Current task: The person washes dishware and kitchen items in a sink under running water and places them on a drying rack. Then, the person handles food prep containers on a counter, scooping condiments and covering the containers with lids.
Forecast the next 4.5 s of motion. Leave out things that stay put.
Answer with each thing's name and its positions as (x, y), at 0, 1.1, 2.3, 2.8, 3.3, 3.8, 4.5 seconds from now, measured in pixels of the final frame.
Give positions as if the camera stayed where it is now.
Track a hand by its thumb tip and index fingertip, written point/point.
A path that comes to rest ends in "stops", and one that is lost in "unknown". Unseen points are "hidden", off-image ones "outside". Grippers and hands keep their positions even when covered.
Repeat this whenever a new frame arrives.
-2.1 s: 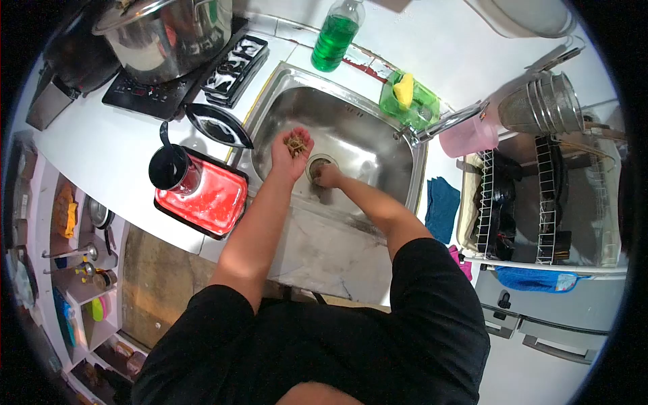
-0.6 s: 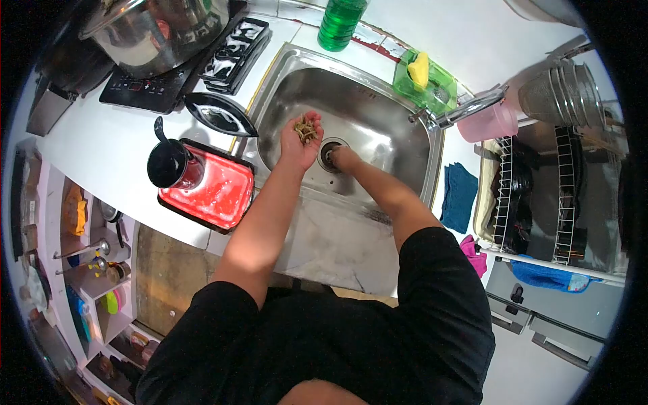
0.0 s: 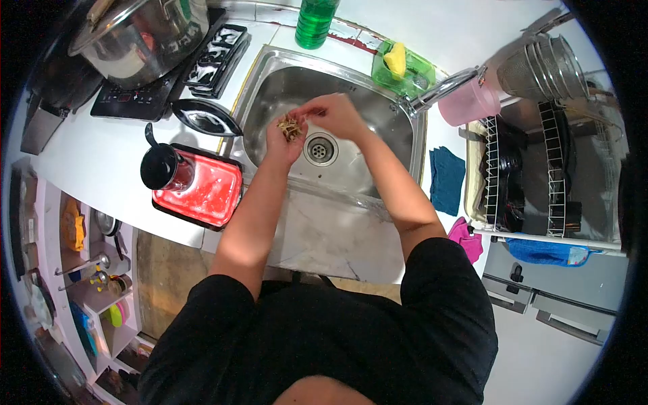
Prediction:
black divided sauce tray: (217, 58) (217, 58) (217, 58) (217, 58) (216, 64) (236, 61) (345, 150)
left hand: (283, 114)/(294, 109) (289, 119)/(300, 112) (340, 232)/(344, 231) (218, 251)/(222, 249) (122, 265)/(135, 275) (215, 213)/(225, 234) (286, 196)/(287, 214)
right hand: (307, 120)/(301, 114) (328, 117)/(325, 116) (404, 346)/(399, 351) (343, 238)/(341, 240) (196, 56)/(249, 34) (225, 64)/(235, 67) (345, 153)/(341, 155)

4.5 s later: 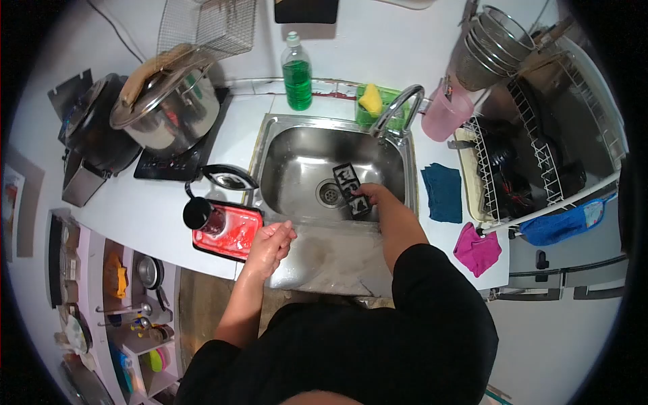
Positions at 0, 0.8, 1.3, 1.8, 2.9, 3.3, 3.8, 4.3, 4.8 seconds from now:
black divided sauce tray: (351, 189) (352, 187) (342, 177) (347, 181) (336, 165) (353, 162) (335, 163) (333, 167) (339, 166)
left hand: (287, 221)/(291, 235) (368, 189)/(339, 169) (348, 189)/(349, 161) (345, 158)/(349, 155) (329, 155)/(336, 153) (334, 150)/(357, 155) (320, 155)/(346, 154) (314, 165)/(339, 163) (324, 161)/(347, 161)
right hand: (349, 191)/(348, 194) (350, 150)/(347, 151) (350, 143)/(348, 144) (352, 140)/(345, 139) (349, 159)/(342, 155) (342, 158)/(358, 142) (342, 178)/(337, 174) (332, 196)/(333, 186) (349, 178)/(338, 175)

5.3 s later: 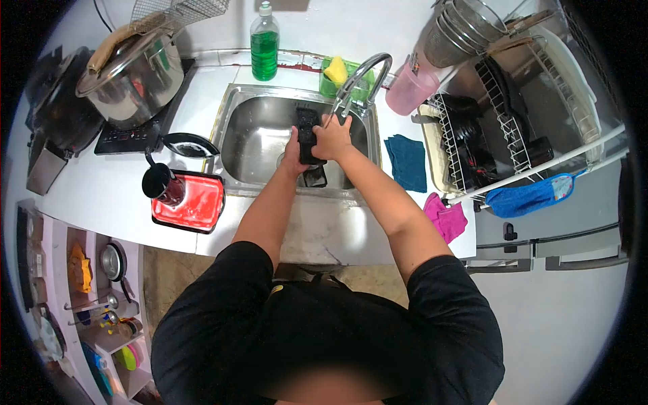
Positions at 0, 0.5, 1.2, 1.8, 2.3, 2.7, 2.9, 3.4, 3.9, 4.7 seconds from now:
black divided sauce tray: (309, 135) (317, 151) (314, 142) (313, 146) (330, 175) (391, 170) (406, 167) (441, 166) (525, 119) (507, 96)
large black square plates: (509, 96) (509, 96) (509, 96) (509, 96) (509, 96) (509, 96) (509, 96) (513, 101) (528, 104) (532, 104)
left hand: (293, 127)/(315, 129) (307, 128)/(326, 134) (302, 126)/(323, 131) (318, 157)/(319, 120) (312, 184)/(337, 160) (382, 176)/(398, 156) (432, 131)/(440, 116) (509, 110)/(524, 106) (532, 84)/(528, 80) (540, 86)/(543, 89)
right hand: (318, 147)/(319, 132) (311, 125)/(316, 124) (310, 133)/(315, 129) (326, 114)/(319, 108) (333, 173)/(342, 155) (389, 185)/(397, 156) (409, 187)/(419, 159) (437, 191)/(448, 165) (510, 112)/(523, 107) (511, 101)/(517, 103)

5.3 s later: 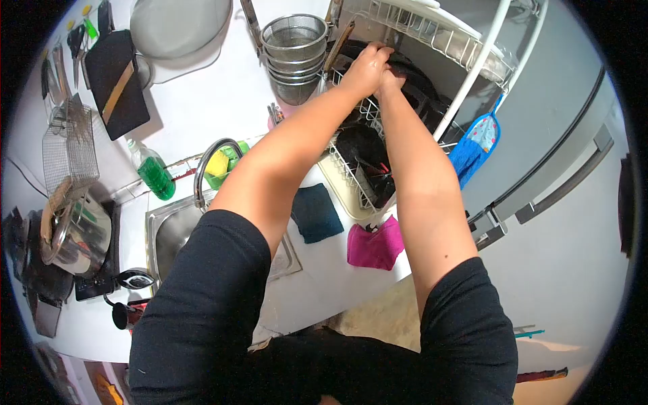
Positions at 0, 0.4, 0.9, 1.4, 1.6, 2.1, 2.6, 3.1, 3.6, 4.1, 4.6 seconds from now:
large black square plates: (400, 69) (391, 72) (379, 55) (378, 53) (379, 49) (385, 59) (347, 107) (284, 196) (305, 203) (342, 162) (344, 128)
stack of metal mesh strainers: (295, 56) (295, 56) (295, 56) (294, 61) (296, 57) (300, 58) (297, 65) (295, 71) stops
left hand: (387, 64)/(392, 48) (373, 74)/(382, 50) (317, 104)/(324, 77) (298, 87)/(299, 70) (304, 80)/(297, 61) (332, 50)/(306, 42) unknown
right hand: (395, 60)/(391, 57) (400, 51)/(402, 52) (417, 47)/(420, 50) (421, 47)/(426, 52) (423, 47)/(428, 52) (421, 59)/(425, 72) unknown

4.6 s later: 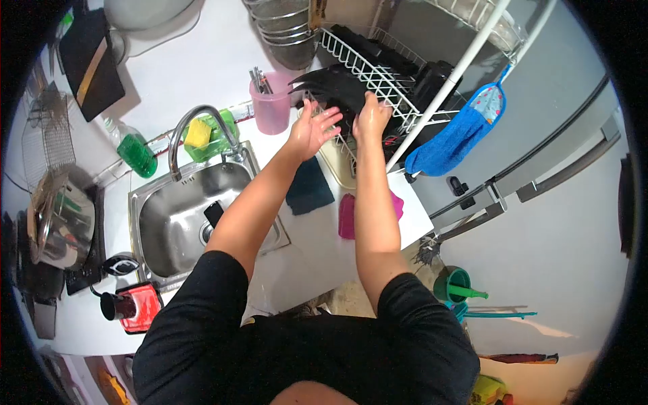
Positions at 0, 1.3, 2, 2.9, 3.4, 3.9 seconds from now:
black divided sauce tray: (215, 215) (215, 215) (217, 228) (195, 224) stops
large black square plates: (334, 89) (336, 102) (317, 118) stops
left hand: (305, 102)/(323, 104) (229, 251)/(234, 241) (219, 228)/(203, 223) (186, 210)/(196, 210) (183, 208)/(192, 210) (172, 212)/(189, 220)
right hand: (366, 95)/(372, 101) (371, 103)/(362, 99) (264, 152)/(270, 143) (186, 205)/(182, 208) (179, 208)/(177, 209) (179, 196)/(182, 211)

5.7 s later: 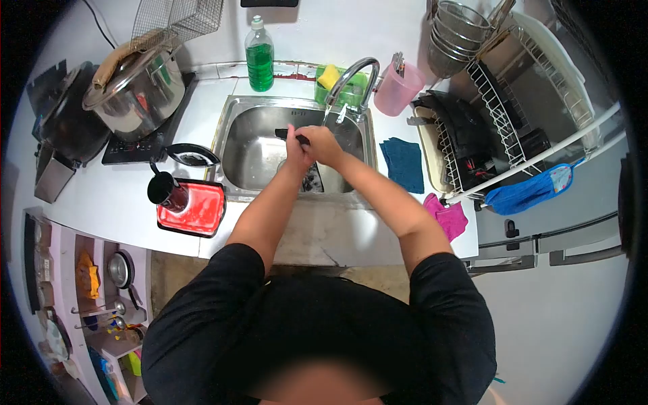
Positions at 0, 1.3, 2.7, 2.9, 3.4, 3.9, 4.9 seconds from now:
black divided sauce tray: (295, 136) (311, 131) (356, 143) (462, 109) (513, 91) (504, 95) (502, 96)
left hand: (283, 125)/(301, 131) (296, 132)/(317, 136) (346, 159)/(348, 124) (324, 162)/(323, 158) (310, 170)/(308, 170) stops
right hand: (303, 150)/(298, 132) (307, 155)/(311, 146) (375, 159)/(376, 140) (482, 132)/(491, 118) (515, 99)/(526, 100) (495, 79)/(502, 87) (513, 95)/(517, 101)

